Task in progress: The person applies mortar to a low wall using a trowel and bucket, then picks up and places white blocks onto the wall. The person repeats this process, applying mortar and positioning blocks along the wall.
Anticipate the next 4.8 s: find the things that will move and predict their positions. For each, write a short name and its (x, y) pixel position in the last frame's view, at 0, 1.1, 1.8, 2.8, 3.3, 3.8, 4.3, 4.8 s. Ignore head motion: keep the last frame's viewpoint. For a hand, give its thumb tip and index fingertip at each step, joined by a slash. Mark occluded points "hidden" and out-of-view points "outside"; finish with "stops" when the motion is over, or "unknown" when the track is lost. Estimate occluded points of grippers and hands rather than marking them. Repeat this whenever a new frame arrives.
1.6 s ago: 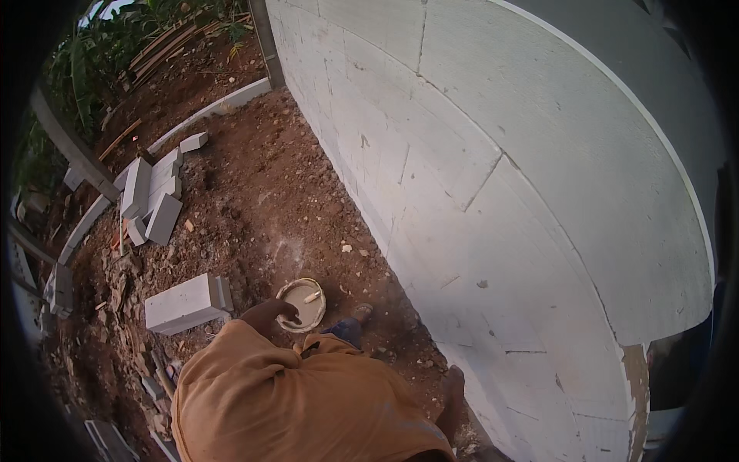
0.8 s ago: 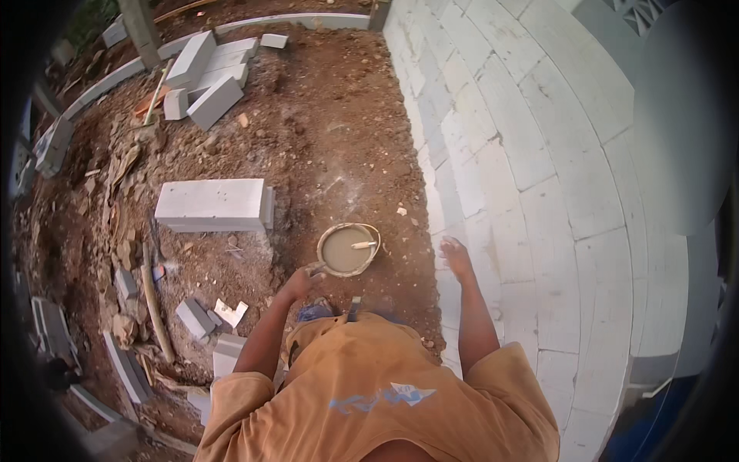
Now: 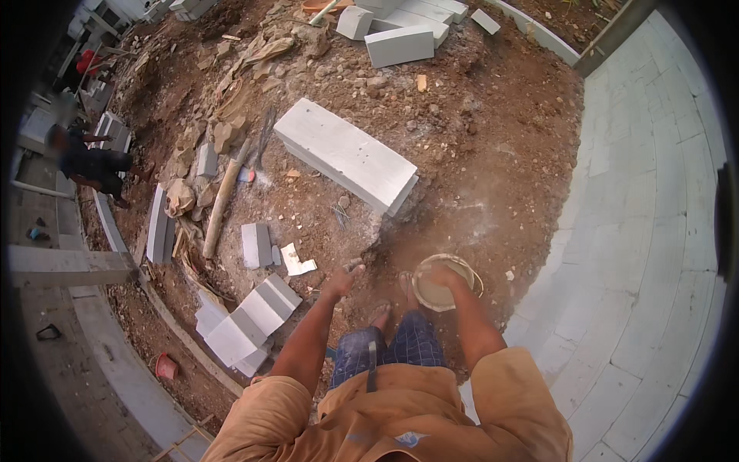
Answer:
large white concrete block: (344, 152) (359, 174) (388, 183) (346, 111) (319, 121) (321, 115) (336, 121) (331, 120)
trowel with wooden handle: (458, 290) (458, 290) (458, 290) (458, 290) (458, 290) (450, 290) (440, 282) (459, 281)
left hand: (361, 268)/(360, 258) (361, 214)/(358, 220) (356, 230)/(300, 192) (306, 88)/(287, 83) (268, 98)/(262, 91) (274, 91)/(266, 79) (297, 102)/(273, 86) (302, 82)/(284, 70)
right hand: (419, 279)/(422, 271) (407, 195)/(406, 197) (440, 166)/(425, 186) (436, 291)/(438, 287) (465, 288)/(472, 286) (445, 303)/(451, 302) (439, 303)/(444, 303) (460, 310)/(466, 304)

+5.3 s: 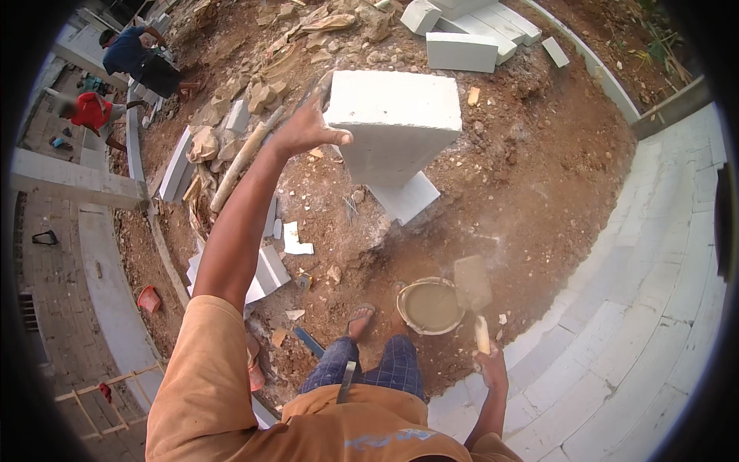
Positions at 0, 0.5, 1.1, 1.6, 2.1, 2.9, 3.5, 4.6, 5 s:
large white concrete block: (393, 125) (388, 131) (389, 138) (387, 134) (393, 132) (353, 136) (306, 180) (433, 455) outside
trowel with wooden handle: (476, 298) (463, 96) (425, 106) (464, 96) (417, 92) (434, 283) (452, 317) stops
left hand: (356, 146)/(336, 74) (350, 148)/(334, 86) (356, 149)/(344, 96) (354, 147)/(340, 86) (349, 146)/(336, 84) (301, 172)/(298, 119) (235, 208)/(224, 171) outside/(479, 445) outside
right hand: (475, 352)/(478, 339) (527, 165)/(523, 133) (498, 172)/(487, 136) (520, 176)/(516, 142) (481, 171)/(482, 133) (431, 274)/(442, 271) (416, 171)/(402, 168) outside outside

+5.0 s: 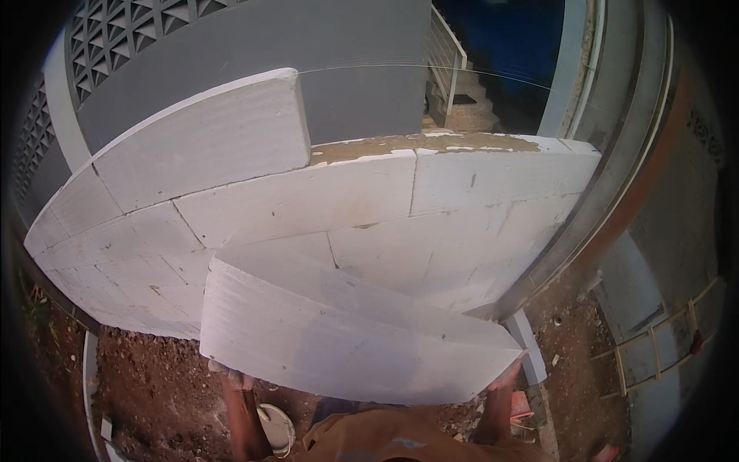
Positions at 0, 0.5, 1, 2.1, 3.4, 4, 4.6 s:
large white concrete block: (352, 335) (435, 214) (442, 124) (424, 110) (406, 112) (400, 115) (432, 112)
left hand: (217, 349)/(238, 318) (306, 240)/(317, 222) (327, 174)/(326, 171) (316, 160)/(329, 174) outside (370, 51)/(349, 52) (355, 58)/(325, 64)
right hand: (529, 348)/(499, 330) (612, 261)/(592, 252) (581, 114)/(563, 116) (552, 94)/(542, 81) (550, 86)/(535, 79) (569, 104)/(554, 98) (583, 112)/(558, 102)

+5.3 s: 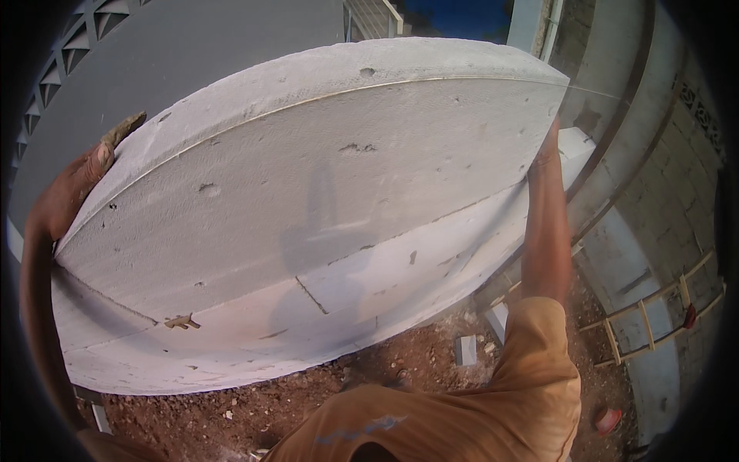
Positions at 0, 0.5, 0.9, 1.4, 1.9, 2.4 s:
large white concrete block: (312, 173) (324, 166) (328, 170) (305, 180) (312, 179) (290, 182)
left hand: (125, 145)/(123, 144) (128, 143)/(123, 140) (119, 183)/(131, 140) (106, 181)/(105, 156) (120, 181)/(120, 157) (118, 178)/(129, 146)
right hand: (568, 90)/(527, 79) (584, 103)/(551, 95) outside outside outside/(467, 1) outside/(413, 1)

